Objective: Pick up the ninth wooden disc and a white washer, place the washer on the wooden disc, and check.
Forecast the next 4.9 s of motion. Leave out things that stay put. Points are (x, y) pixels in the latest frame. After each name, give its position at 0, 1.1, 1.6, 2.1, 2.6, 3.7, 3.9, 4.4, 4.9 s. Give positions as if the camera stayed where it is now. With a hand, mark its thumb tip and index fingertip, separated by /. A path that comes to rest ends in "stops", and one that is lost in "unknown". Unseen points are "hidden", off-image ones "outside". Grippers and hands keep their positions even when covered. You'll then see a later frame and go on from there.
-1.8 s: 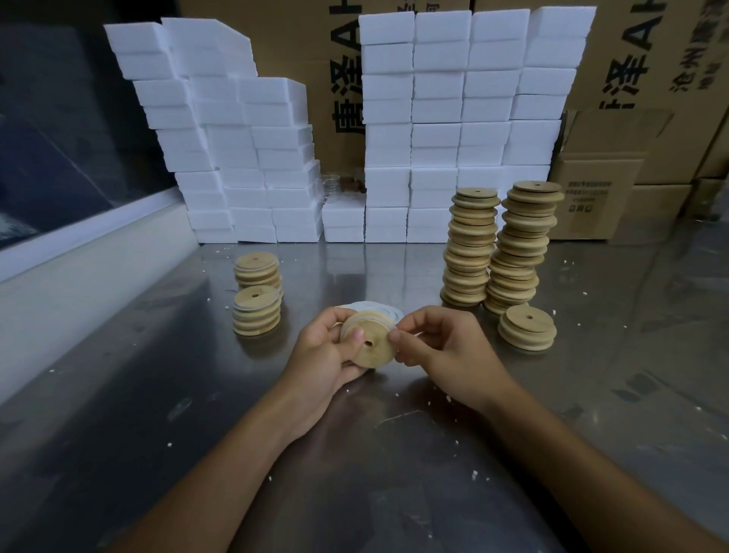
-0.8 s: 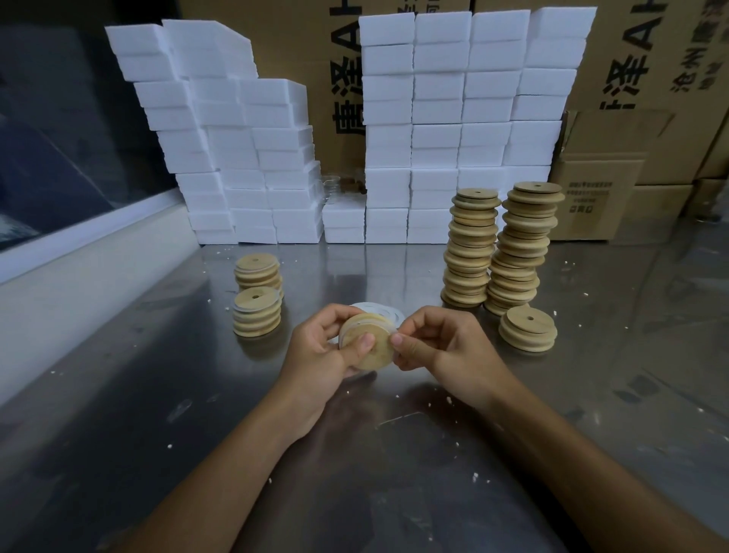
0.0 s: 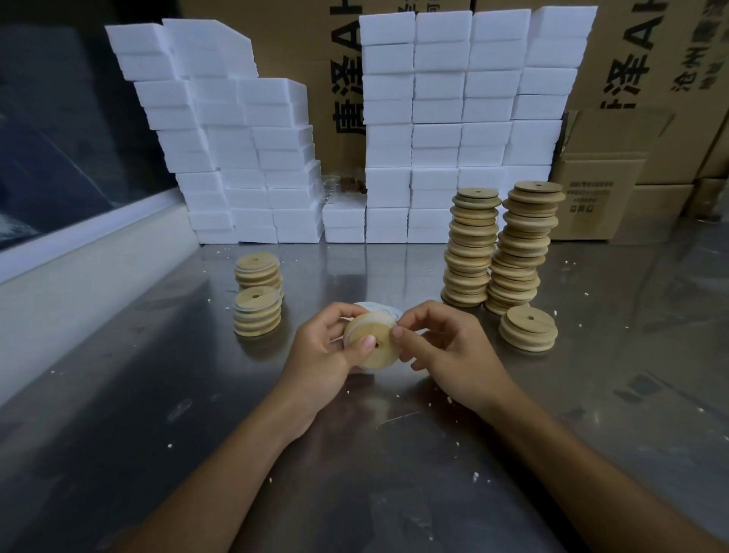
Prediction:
wooden disc: (371, 340) (373, 337) (382, 329) (374, 327) (288, 298) (251, 294) stops
white washer ring: (371, 339) (373, 337) (382, 330) (375, 327) (288, 298) (251, 295) stops
wooden disc: (530, 322) (530, 322) (530, 322) (530, 322) (530, 322) (504, 321) (475, 316) (425, 326) (399, 343)
left hand: (372, 340)/(370, 318) (367, 331)/(364, 322) (400, 357)/(369, 304) (394, 350)/(369, 306) (309, 305)/(272, 287) (358, 338)/(363, 318) (350, 334)/(352, 335) (346, 342)/(345, 343) (352, 346)/(358, 338)
right hand: (395, 332)/(397, 333) (379, 347)/(390, 321) (405, 317)/(401, 327) (397, 320)/(388, 327) (414, 323)/(413, 331) (489, 326)/(494, 309) (461, 315)/(467, 300) (403, 330)/(413, 307) (379, 365)/(386, 342)

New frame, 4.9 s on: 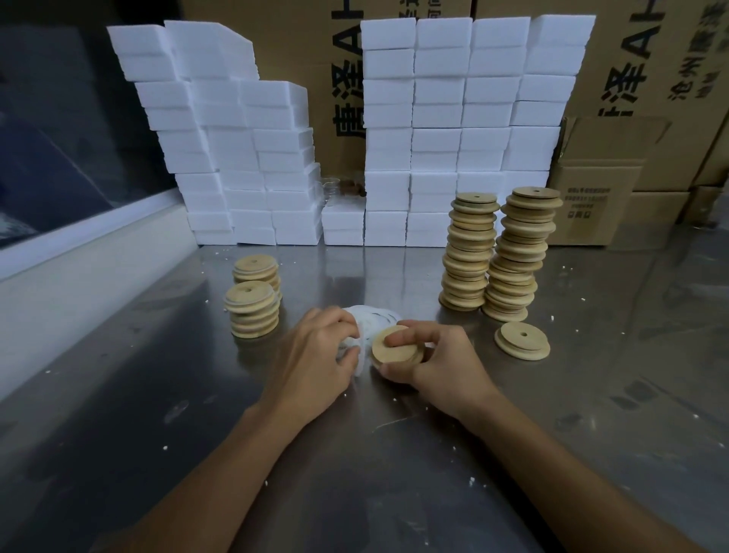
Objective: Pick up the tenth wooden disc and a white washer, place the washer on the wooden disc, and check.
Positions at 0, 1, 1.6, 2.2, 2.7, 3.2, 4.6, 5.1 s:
wooden disc: (396, 347) (382, 341) (382, 349) (376, 347) (374, 349) (373, 347) (370, 346) (366, 343)
white washer ring: (357, 350) (378, 338) (380, 349) (375, 347) (373, 349) (373, 346) (368, 344) (368, 344)
left hand: (350, 349)/(356, 341) (370, 329)/(367, 317) (372, 335)/(370, 334) (360, 337)/(357, 340) (356, 342)/(352, 343) (350, 349)/(346, 348) (375, 336)/(376, 321) (372, 341)/(369, 325)
right hand: (377, 369)/(384, 345) (395, 328)/(388, 335) (401, 327)/(399, 334) (399, 334)/(397, 340) (397, 338)/(396, 339) (396, 347)/(398, 350) (383, 333)/(384, 326) (387, 331)/(387, 329)

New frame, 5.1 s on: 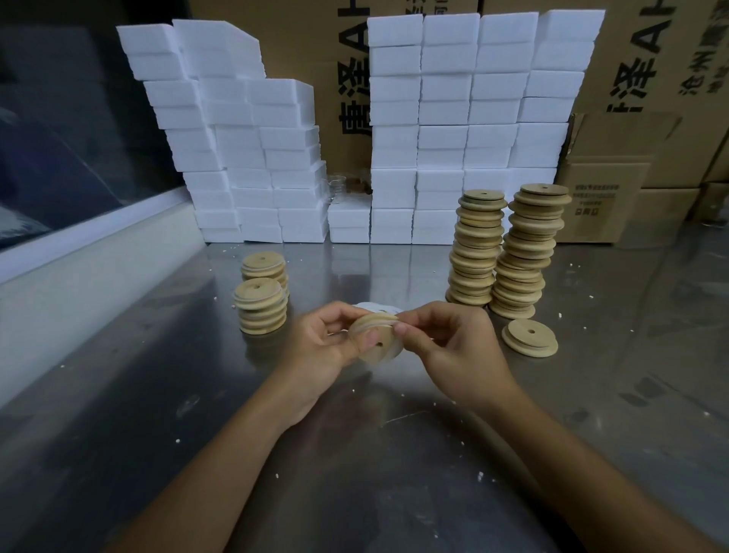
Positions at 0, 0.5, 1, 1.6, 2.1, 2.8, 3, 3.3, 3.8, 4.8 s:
left hand: (380, 337)/(378, 321) (373, 329)/(365, 318) (372, 347)/(372, 323) (375, 345)/(364, 328) (371, 350)/(360, 330) (373, 350)/(360, 333) (375, 347)/(359, 332) (376, 358)/(381, 323) (375, 355)/(372, 326) (375, 346)/(365, 320)
right hand: (395, 327)/(394, 326) (391, 333)/(395, 333) (398, 335)/(399, 340) (398, 337)/(399, 333) (401, 332)/(400, 332) (400, 334)/(399, 336) (403, 330)/(402, 334) (397, 344)/(396, 346) (399, 339)/(398, 337) (402, 336)/(402, 339)

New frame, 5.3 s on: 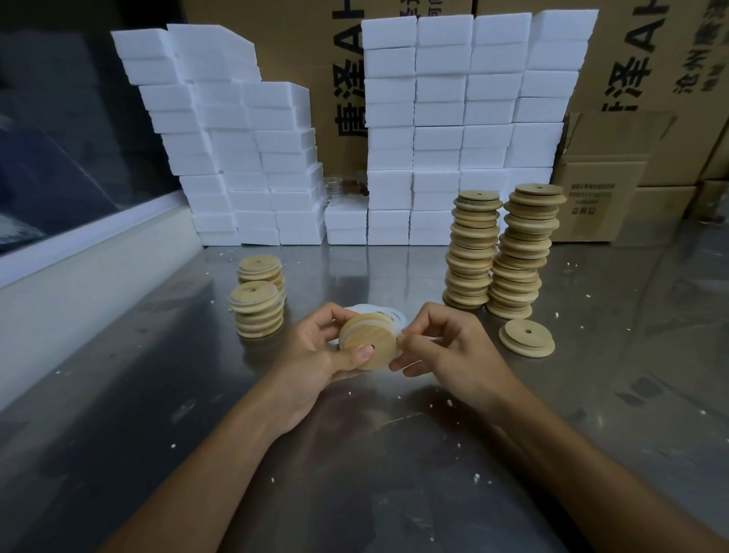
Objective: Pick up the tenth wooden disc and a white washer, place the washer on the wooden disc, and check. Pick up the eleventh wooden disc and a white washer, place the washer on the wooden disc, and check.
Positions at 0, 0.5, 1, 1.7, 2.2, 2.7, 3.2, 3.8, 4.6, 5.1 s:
wooden disc: (369, 341) (368, 336) (369, 341) (378, 332) (377, 325) (282, 282) (250, 288) stops
white washer ring: (369, 340) (368, 336) (369, 341) (378, 333) (377, 327) (282, 283) (250, 289) stops
wooden disc: (527, 336) (527, 336) (527, 336) (527, 336) (527, 336) (527, 336) (527, 336) (473, 331) (471, 325) (410, 338)
white washer ring: hidden hidden hidden hidden hidden hidden hidden (341, 346) (350, 336) (364, 342)
left hand: (374, 354)/(362, 328) (370, 342)/(361, 327) (361, 320)/(363, 312) (360, 326)/(365, 309) (397, 359)/(367, 308) (305, 301)/(263, 270) (269, 293)/(222, 278) (356, 355)/(350, 347) (319, 313)/(327, 317) (347, 312)/(361, 314)
right hand: (400, 337)/(409, 347) (390, 343)/(397, 343) (394, 330)/(393, 325) (390, 329)/(387, 296) (390, 328)/(390, 305) (396, 323)/(396, 312) (431, 315)/(428, 312) (466, 329)/(477, 321) (451, 330)/(457, 315) (396, 317)/(397, 328)

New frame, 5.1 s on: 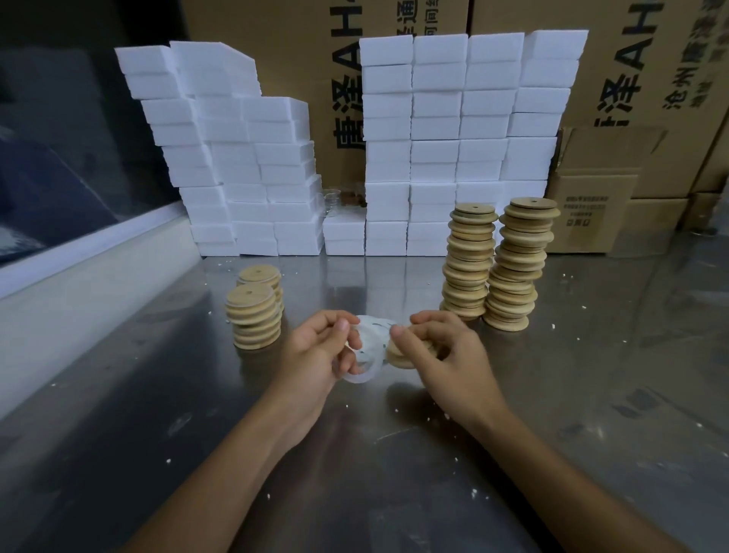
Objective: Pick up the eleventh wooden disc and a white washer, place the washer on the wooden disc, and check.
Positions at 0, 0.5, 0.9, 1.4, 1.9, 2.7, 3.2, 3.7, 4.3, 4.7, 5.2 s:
wooden disc: (407, 351) (393, 348) (380, 349) (378, 349) (372, 354) (373, 360) (373, 359) (373, 359) (375, 360) stops
white washer ring: (361, 355) (379, 349) (372, 343) (376, 346) (371, 352) (372, 356) (374, 357) (375, 357) (374, 358) (373, 362) (375, 369)
left hand: (345, 324)/(358, 326) (368, 330)/(375, 334) (367, 340)/(369, 326) (365, 337)/(366, 325) (357, 335)/(356, 337) (354, 336)/(356, 341) (354, 338)/(354, 346) stops
right hand: (393, 330)/(394, 341) (395, 332)/(383, 335) (392, 331)/(383, 324) (395, 332)/(396, 338) (395, 346)/(397, 348) (396, 347)/(396, 353) (397, 346)/(397, 353) (400, 343)/(400, 349) (398, 351)/(397, 355) (391, 348)/(392, 353) (396, 353)/(399, 358)

